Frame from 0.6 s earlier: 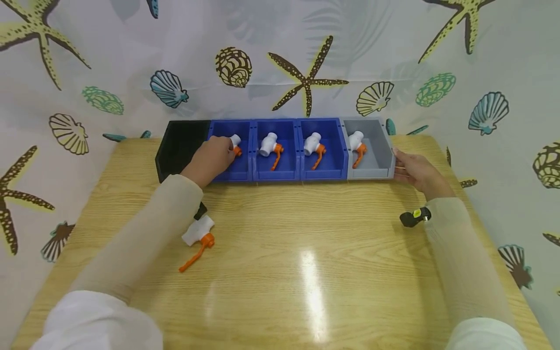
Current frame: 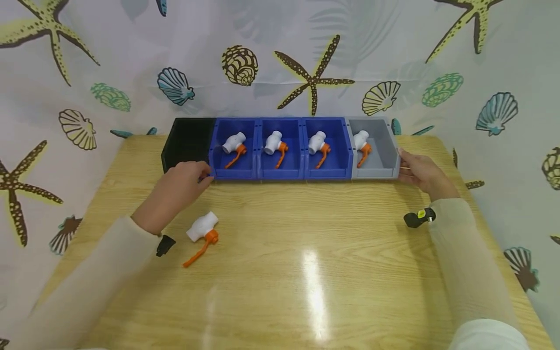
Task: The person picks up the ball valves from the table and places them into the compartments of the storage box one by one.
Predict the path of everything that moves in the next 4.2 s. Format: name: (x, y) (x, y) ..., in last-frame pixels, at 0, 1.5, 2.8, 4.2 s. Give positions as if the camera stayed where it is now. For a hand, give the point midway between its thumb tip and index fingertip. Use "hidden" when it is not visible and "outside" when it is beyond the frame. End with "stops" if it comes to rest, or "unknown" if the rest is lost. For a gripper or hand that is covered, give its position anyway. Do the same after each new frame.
white ball valve with orange handle: (204, 230) (204, 230) (204, 226) (183, 180)
left hand: (217, 178) (208, 248) (204, 248) (187, 204)

